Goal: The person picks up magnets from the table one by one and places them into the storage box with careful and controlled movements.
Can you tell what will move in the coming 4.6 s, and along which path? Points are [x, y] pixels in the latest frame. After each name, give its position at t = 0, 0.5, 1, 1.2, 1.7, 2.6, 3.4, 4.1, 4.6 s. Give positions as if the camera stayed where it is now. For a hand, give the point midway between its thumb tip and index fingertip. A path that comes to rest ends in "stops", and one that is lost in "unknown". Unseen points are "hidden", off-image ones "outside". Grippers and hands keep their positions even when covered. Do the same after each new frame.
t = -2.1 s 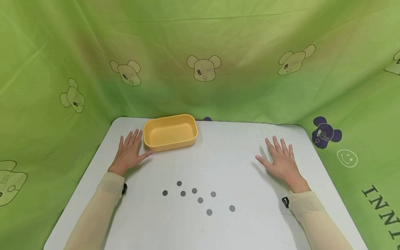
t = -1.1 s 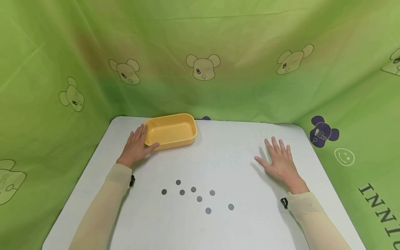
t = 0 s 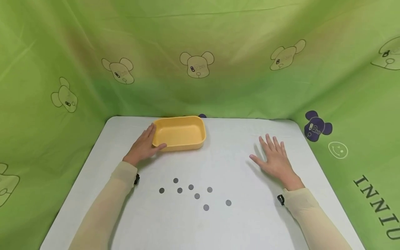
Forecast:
yellow plastic storage box: [179, 133] [189, 135] [196, 137] [199, 137] [204, 137] stops
left hand: [171, 134] [181, 135] [188, 136] [190, 135] [195, 135] stops
right hand: [267, 146] [263, 147] [259, 148] [258, 148] unknown

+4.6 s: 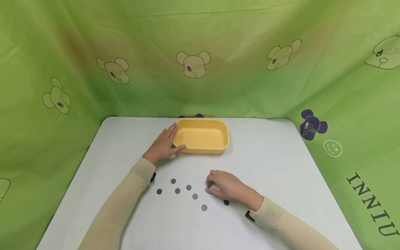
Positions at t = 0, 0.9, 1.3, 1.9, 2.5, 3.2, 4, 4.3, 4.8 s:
small round gray magnet: [208, 190] [206, 193] [204, 185] [209, 168] [209, 151] [207, 142] stops
right hand: [218, 189] [218, 192] [217, 185] [222, 168] [223, 152] [220, 143] [218, 140] stops

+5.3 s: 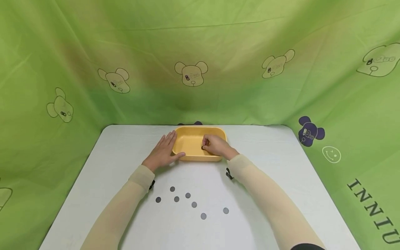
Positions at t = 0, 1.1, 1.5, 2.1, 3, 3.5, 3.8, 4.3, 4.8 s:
right hand: [214, 147] [214, 145] [213, 142] [217, 148] [228, 180] [233, 197] [235, 205] [237, 208] [236, 209]

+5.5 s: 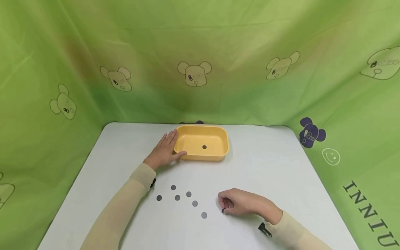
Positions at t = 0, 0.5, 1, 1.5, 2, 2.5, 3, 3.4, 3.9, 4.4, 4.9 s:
small round gray magnet: [223, 210] [218, 189] [219, 175] [217, 159] [213, 150] [212, 148] [212, 148] [211, 148] [209, 148] stops
right hand: [235, 210] [230, 191] [231, 176] [229, 160] [224, 151] [224, 149] [223, 149] [222, 149] stops

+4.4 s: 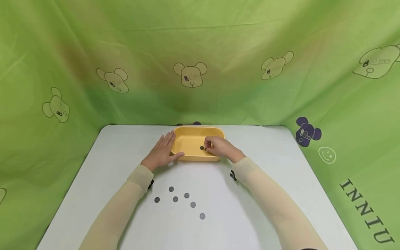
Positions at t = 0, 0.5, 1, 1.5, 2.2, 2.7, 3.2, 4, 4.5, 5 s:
right hand: [217, 149] [216, 150] [216, 150] [217, 149] [215, 145] [214, 152] [214, 167] [213, 195] [213, 211] [214, 215]

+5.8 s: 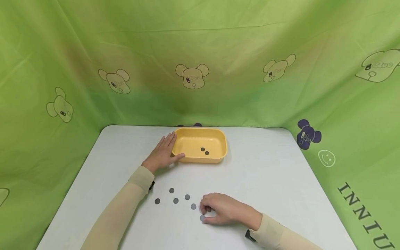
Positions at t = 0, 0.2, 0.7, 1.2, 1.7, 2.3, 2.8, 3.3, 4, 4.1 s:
small round gray magnet: [202, 218] [202, 218] [201, 218] [200, 221] [201, 198] [206, 168] [207, 159] [207, 150] [205, 146] [205, 146]
right hand: [214, 218] [214, 217] [212, 219] [211, 221] [212, 199] [217, 170] [219, 161] [219, 151] [216, 148] [216, 147]

